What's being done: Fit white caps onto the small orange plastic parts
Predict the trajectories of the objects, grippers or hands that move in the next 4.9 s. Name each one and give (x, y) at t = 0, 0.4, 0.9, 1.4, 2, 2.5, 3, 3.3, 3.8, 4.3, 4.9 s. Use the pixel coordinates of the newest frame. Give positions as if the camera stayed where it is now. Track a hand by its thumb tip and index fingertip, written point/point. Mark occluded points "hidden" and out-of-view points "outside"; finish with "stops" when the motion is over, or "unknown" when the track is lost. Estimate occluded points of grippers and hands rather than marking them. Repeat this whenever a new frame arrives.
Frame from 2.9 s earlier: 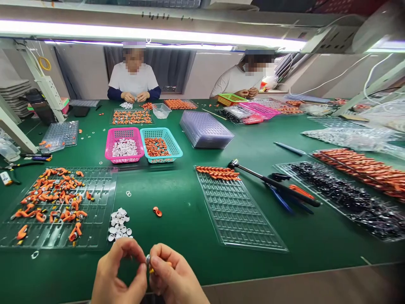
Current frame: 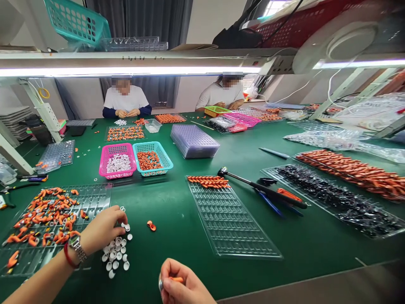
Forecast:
left hand: (123, 229)/(126, 228) (126, 223)/(123, 223) (114, 226)/(114, 230) (118, 222)/(121, 225) (117, 228)/(117, 233) (114, 229)/(117, 230) (109, 236)/(112, 239) (112, 224)/(115, 225) (113, 226)/(116, 227) (112, 229)/(114, 231) (115, 227)/(116, 228)

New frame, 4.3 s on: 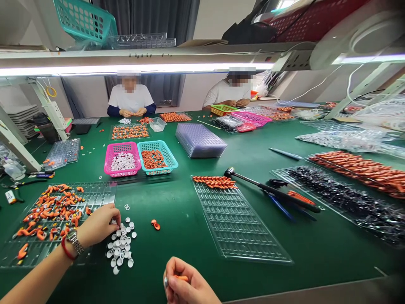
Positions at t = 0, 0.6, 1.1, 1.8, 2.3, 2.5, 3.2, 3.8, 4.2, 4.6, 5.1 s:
left hand: (116, 226)/(118, 227) (119, 224)/(120, 225) (120, 226)/(123, 231) (119, 233)/(121, 235) (127, 255)/(131, 259) (127, 252)/(131, 254) (117, 270)/(118, 270) (112, 268)/(115, 270) (130, 250)/(133, 252) (119, 253)/(121, 255) (110, 262)/(114, 264)

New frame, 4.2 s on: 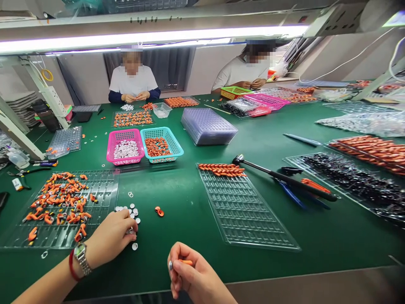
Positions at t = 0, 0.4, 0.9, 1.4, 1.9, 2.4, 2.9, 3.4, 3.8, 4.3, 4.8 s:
left hand: (134, 235)/(136, 236) (123, 238)/(125, 239) (114, 245)/(118, 247) (118, 238)/(120, 243) (115, 239)/(119, 244) (114, 240)/(118, 241) (111, 241)/(116, 239) (108, 239)/(117, 245) (113, 236)/(117, 242) (120, 232)/(127, 238) (119, 231)/(124, 236)

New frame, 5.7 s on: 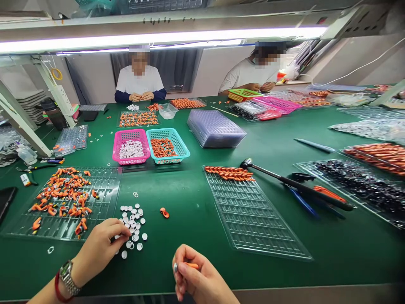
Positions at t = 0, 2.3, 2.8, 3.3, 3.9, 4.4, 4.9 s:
orange earbud housing with stem: (188, 266) (174, 273) (193, 245) (204, 248) (213, 252) (187, 261) (185, 270)
small round orange cap: (166, 215) (166, 215) (166, 215) (166, 215) (169, 233) (175, 262) (168, 266)
small white cap: (129, 234) (160, 273) (184, 243) (192, 249) (197, 251) (177, 260) (171, 266)
right hand: (176, 262)/(179, 269) (162, 271)/(166, 281) (188, 239)/(188, 248) (197, 248)/(190, 243) (201, 246)/(197, 247) (178, 262)/(176, 260) (178, 265)/(178, 274)

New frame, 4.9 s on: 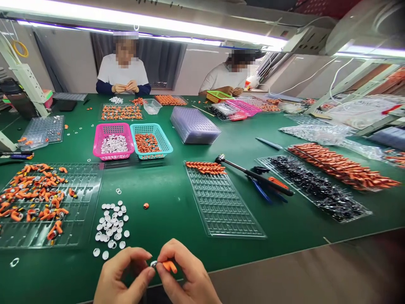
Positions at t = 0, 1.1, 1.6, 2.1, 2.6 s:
small round orange cap: (151, 265) (150, 266) (150, 269) (151, 272) (153, 282)
left hand: (154, 266)/(152, 264) (151, 271)/(153, 264) (150, 281)/(155, 272) (152, 276)/(155, 268) (155, 289)/(157, 278)
right hand: (160, 262)/(160, 271) (158, 264)/(160, 275) (148, 272)/(154, 273) (153, 267)/(153, 268) (154, 283)/(154, 282)

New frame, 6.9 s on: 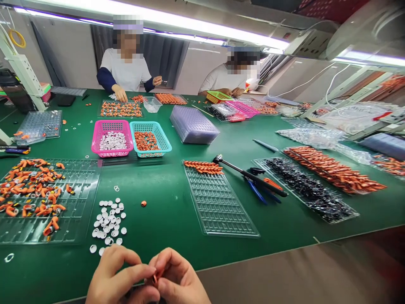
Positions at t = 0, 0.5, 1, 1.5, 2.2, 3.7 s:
orange earbud housing with stem: (156, 278) (154, 295) (147, 280) (148, 277) (147, 280) (145, 281)
small round orange cap: hidden hidden (144, 263) (155, 258) (155, 264) (157, 270)
left hand: (152, 286)/(154, 272) (154, 290)/(163, 289) (141, 266)/(148, 260) (143, 264)/(146, 250) (142, 259)/(143, 272) (141, 256)/(141, 268)
right hand: (159, 288)/(160, 270) outside/(155, 274) (151, 284)/(142, 272) (152, 287)/(149, 264) (149, 286)/(151, 267) (142, 288)/(147, 270)

